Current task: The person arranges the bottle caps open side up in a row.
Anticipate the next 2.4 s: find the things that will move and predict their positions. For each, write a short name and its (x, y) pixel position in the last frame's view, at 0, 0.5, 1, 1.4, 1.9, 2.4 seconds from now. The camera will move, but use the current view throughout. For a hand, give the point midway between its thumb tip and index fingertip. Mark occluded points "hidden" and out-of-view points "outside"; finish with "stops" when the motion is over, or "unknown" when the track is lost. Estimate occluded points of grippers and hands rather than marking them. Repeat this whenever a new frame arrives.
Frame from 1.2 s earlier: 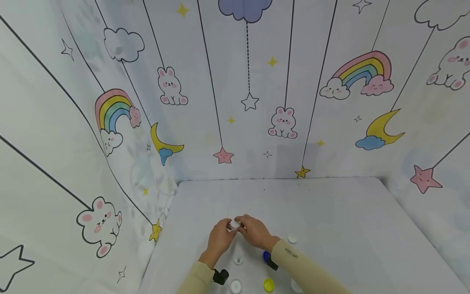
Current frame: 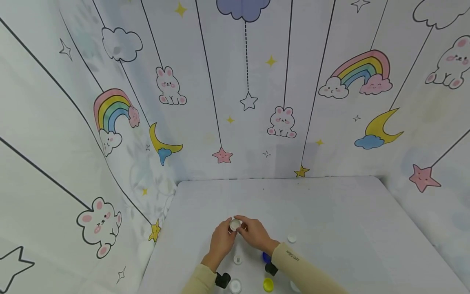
white bottle cap: (235, 225) (237, 227) (237, 227) (236, 223) (235, 230) (236, 234)
left hand: (235, 226) (236, 228) (236, 230) (235, 226) (235, 233) (236, 236)
right hand: (237, 224) (237, 229) (238, 228) (238, 225) (237, 231) (239, 235)

